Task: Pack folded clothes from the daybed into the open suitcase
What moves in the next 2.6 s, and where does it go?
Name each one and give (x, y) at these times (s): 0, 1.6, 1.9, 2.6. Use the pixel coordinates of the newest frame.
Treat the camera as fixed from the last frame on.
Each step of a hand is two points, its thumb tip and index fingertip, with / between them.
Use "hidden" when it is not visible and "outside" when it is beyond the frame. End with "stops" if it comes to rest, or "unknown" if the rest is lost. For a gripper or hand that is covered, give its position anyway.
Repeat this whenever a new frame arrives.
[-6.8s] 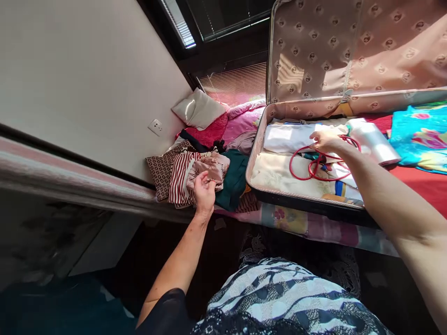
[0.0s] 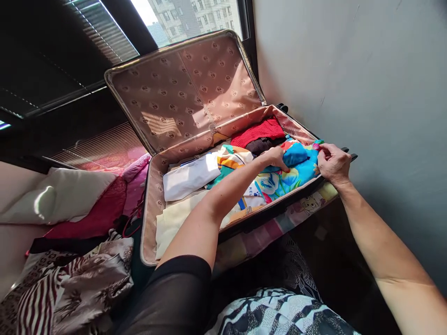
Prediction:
blue floral clothes bundle: (292, 169) (297, 168) (306, 163) (289, 171)
left hand: (287, 172)/(284, 165) (285, 175)/(285, 169) (295, 173)/(295, 175) (283, 164)/(278, 155)

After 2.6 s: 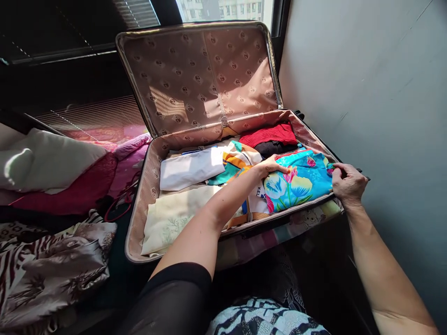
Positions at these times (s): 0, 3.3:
blue floral clothes bundle: (297, 181) outside
left hand: (292, 173)/(287, 162) (33, 250)/(25, 238)

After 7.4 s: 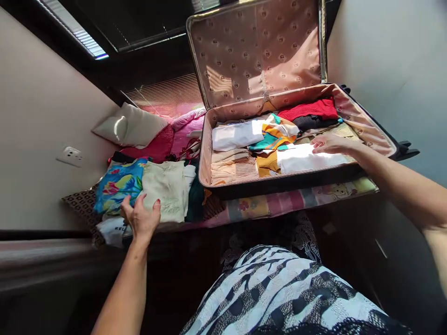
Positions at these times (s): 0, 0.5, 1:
plain white folded garment: (311, 159) (317, 141) (326, 118)
left hand: (158, 199)/(149, 193) (243, 168)/(246, 165) (249, 155)/(252, 155)

